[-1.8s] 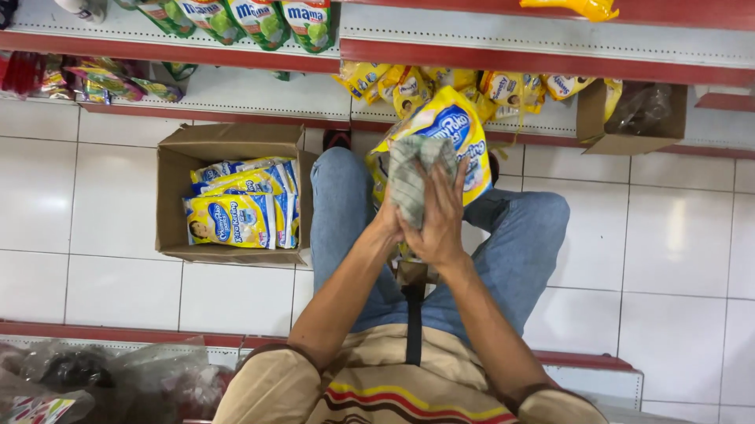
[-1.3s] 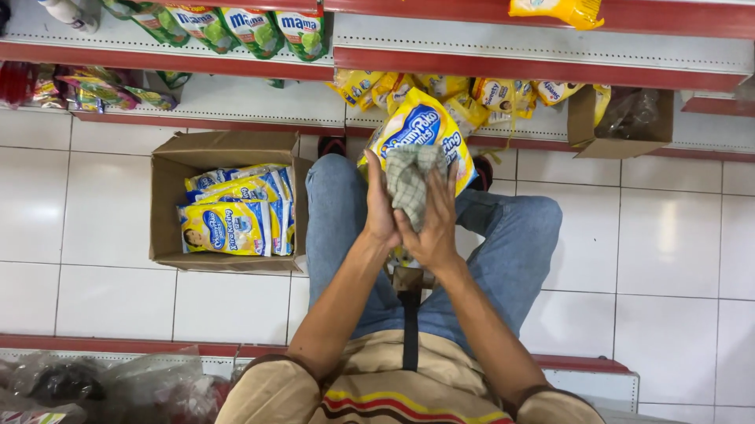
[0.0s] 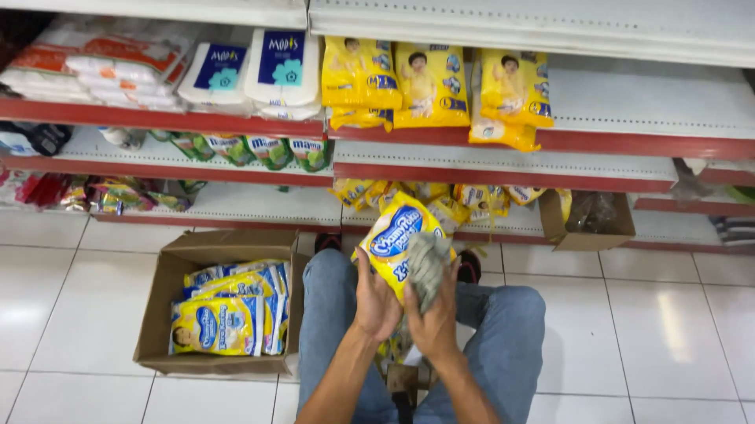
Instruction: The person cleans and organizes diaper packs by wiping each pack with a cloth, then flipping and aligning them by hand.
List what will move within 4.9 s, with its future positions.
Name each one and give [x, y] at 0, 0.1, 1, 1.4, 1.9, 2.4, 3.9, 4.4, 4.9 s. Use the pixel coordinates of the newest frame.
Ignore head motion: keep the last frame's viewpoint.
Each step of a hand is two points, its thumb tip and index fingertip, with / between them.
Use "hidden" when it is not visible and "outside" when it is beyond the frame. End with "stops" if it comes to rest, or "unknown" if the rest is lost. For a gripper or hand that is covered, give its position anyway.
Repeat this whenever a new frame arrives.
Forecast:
yellow MamyPoko diaper pack bundle: [403, 241] [409, 242] [409, 238] [408, 241] [411, 255] [398, 235] [400, 251] [418, 271] [402, 265]
grey-green checked cloth: [426, 266] [411, 269] [404, 275] [400, 284] [469, 268] [404, 265] [453, 248] [476, 246] [433, 245]
left hand: [356, 248]/[411, 233] [364, 250]/[419, 241] [356, 247]/[415, 238] [355, 246]/[409, 236] [379, 254]/[409, 245] [373, 245]/[412, 240] [372, 256]/[413, 242] [376, 252]/[429, 248] [356, 252]/[415, 244]
right hand: [406, 288]/[426, 256] [402, 294]/[422, 262] [396, 297]/[421, 262] [390, 306]/[413, 267] [452, 252]/[452, 240] [395, 288]/[419, 252] [426, 259]/[444, 236] [454, 241]/[465, 224] [424, 256]/[434, 235]

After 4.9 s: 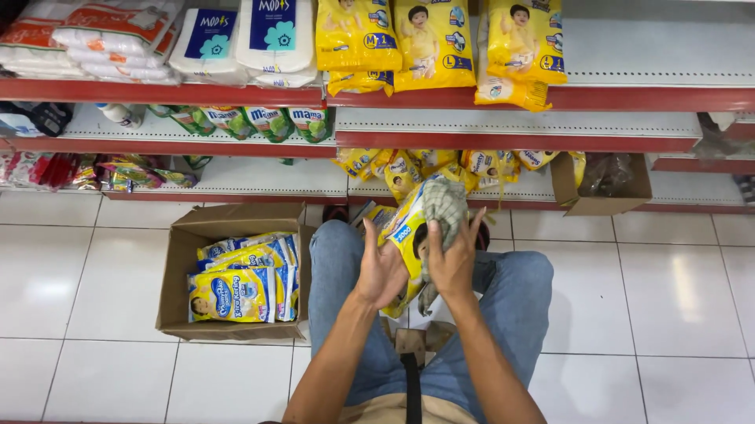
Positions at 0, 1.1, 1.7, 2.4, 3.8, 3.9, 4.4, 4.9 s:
yellow MamyPoko diaper pack bundle: [412, 233] [410, 216] [431, 210] [422, 231] [423, 208] [410, 210] [405, 203] [431, 223]
grey-green checked cloth: [444, 212] [464, 230] [409, 242] [467, 206] [406, 233] [441, 211] [440, 206] [495, 216]
left hand: [364, 220]/[425, 212] [324, 203]/[404, 188] [370, 242]/[391, 271] [362, 220]/[421, 210] [362, 217]/[416, 204] [358, 215]/[420, 199] [353, 213]/[418, 199] [371, 207]/[425, 211]
right hand: [434, 223]/[444, 202] [444, 232]/[448, 212] [393, 271]/[415, 235] [461, 205]/[460, 198] [402, 257]/[416, 221] [433, 220]/[436, 199] [426, 220]/[451, 190] [474, 215]/[483, 199]

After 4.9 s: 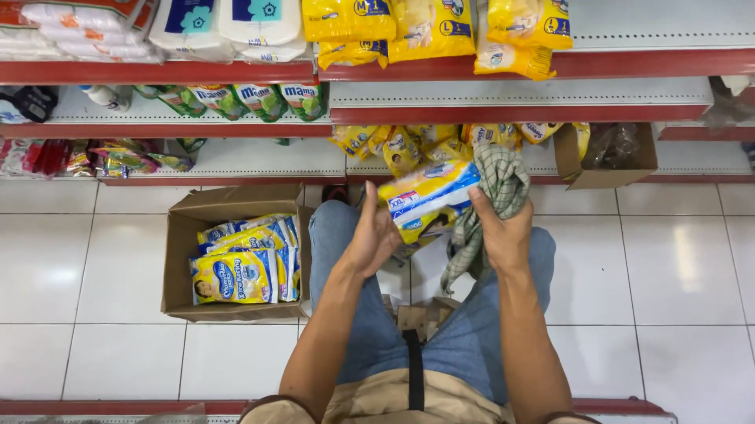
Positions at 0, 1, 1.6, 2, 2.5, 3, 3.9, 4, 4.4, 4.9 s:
yellow MamyPoko diaper pack bundle: [429, 200] [423, 200] [435, 204] [420, 225] [415, 207] [416, 200] [415, 211] [416, 207] [416, 207] [416, 176]
grey-green checked cloth: [497, 192] [469, 180] [502, 196] [444, 190] [454, 193] [472, 202] [446, 184] [450, 183] [445, 178] [436, 201]
left hand: [366, 185]/[423, 188] [351, 195]/[430, 188] [374, 191]/[437, 190] [374, 205]/[438, 200] [347, 198]/[428, 186] [329, 191]/[416, 177] [366, 199]/[425, 184] [366, 195]/[425, 178] [359, 197]/[420, 178] [338, 188]/[409, 161]
right hand: [474, 191]/[484, 174] [456, 191]/[459, 177] [485, 196]/[493, 185] [430, 199]/[446, 174] [444, 200]/[457, 178] [458, 204]/[462, 193] [427, 201]/[451, 168] [432, 193]/[444, 168] [438, 177]/[443, 156] [413, 236]/[442, 193]

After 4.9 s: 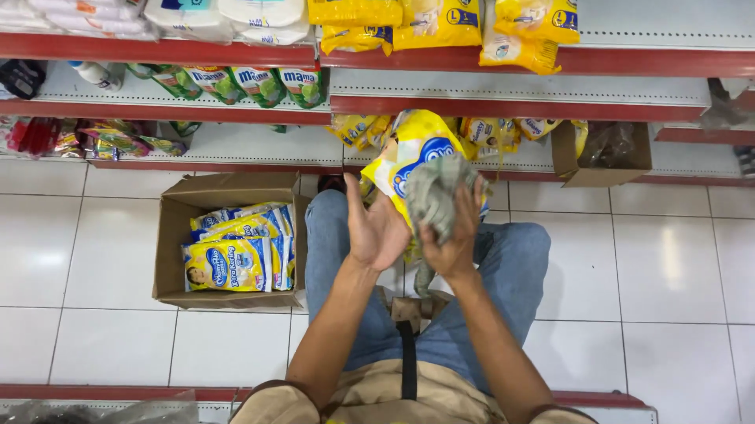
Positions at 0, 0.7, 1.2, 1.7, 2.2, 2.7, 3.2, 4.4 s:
yellow MamyPoko diaper pack bundle: [420, 167] [418, 183] [411, 186] [408, 185] [439, 201] [414, 192] [414, 195] [436, 178]
grey-green checked cloth: [438, 194] [490, 181] [453, 186] [475, 201] [508, 192] [448, 183] [454, 187] [395, 196]
left hand: [341, 176]/[413, 153] [354, 174]/[429, 167] [357, 181]/[431, 171] [327, 173]/[415, 166] [360, 162]/[441, 170] [365, 173]/[439, 167] [334, 171]/[423, 161] [349, 179]/[408, 163]
right hand: [413, 229]/[444, 186] [477, 191]/[493, 175] [434, 205]/[447, 178] [455, 204]/[458, 189] [491, 191]/[506, 175] [433, 187]/[440, 160] [445, 186]/[445, 173] [385, 227]/[415, 181]

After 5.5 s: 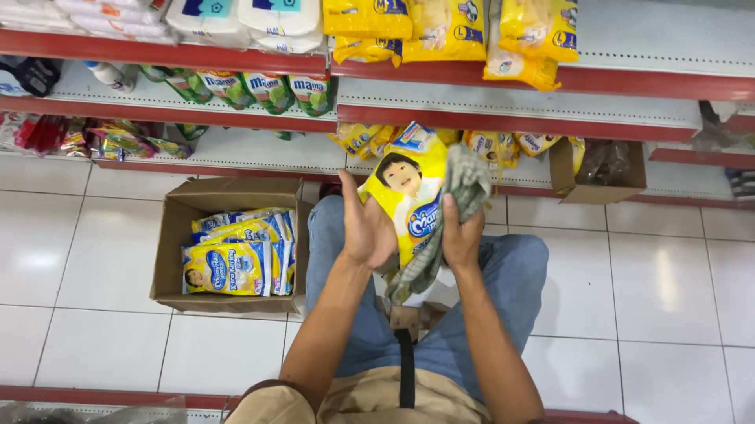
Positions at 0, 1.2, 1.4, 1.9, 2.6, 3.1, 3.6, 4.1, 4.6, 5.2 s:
yellow MamyPoko diaper pack bundle: [413, 191] [393, 175] [416, 171] [399, 174] [425, 208] [405, 220] [421, 209] [402, 212] [402, 199] [417, 195]
grey-green checked cloth: [462, 191] [432, 196] [411, 198] [477, 199] [415, 193] [426, 177] [473, 198] [428, 187] [433, 177] [469, 187]
left hand: [339, 172]/[411, 155] [339, 176]/[404, 154] [363, 190]/[416, 179] [324, 156]/[403, 148] [358, 185]/[415, 178] [356, 186]/[426, 181] [358, 176]/[409, 174] [354, 177]/[428, 175] [348, 175]/[423, 162] [357, 182]/[418, 170]
right hand: [447, 198]/[453, 179] [410, 228]/[431, 194] [385, 239]/[400, 196] [455, 208]/[468, 187] [396, 236]/[409, 193] [411, 200]/[437, 165] [460, 197]/[469, 182] [412, 213]/[437, 176] [418, 199]/[440, 165] [456, 188]/[471, 173]

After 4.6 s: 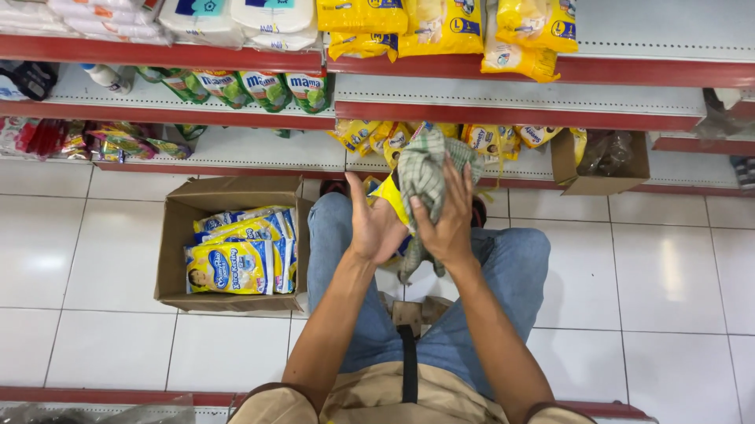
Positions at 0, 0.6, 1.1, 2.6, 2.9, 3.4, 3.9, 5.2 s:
yellow MamyPoko diaper pack bundle: [399, 197] [414, 193] [399, 200] [396, 180] [414, 210] [407, 213] [406, 206] [417, 195]
grey-green checked cloth: [429, 174] [466, 184] [431, 182] [468, 200] [477, 194] [442, 182] [448, 179] [469, 193]
left hand: [344, 174]/[419, 159] [354, 181]/[415, 168] [366, 192]/[419, 180] [333, 156]/[376, 138] [352, 178]/[419, 179] [374, 189]/[432, 184] [354, 184]/[425, 178] [335, 169]/[416, 163]
right hand: [415, 196]/[437, 162] [453, 185]/[468, 170] [417, 191]/[444, 166] [453, 203]/[457, 189] [465, 192]/[474, 177] [413, 209]/[435, 177] [431, 191]/[447, 165] [449, 212]/[474, 189]

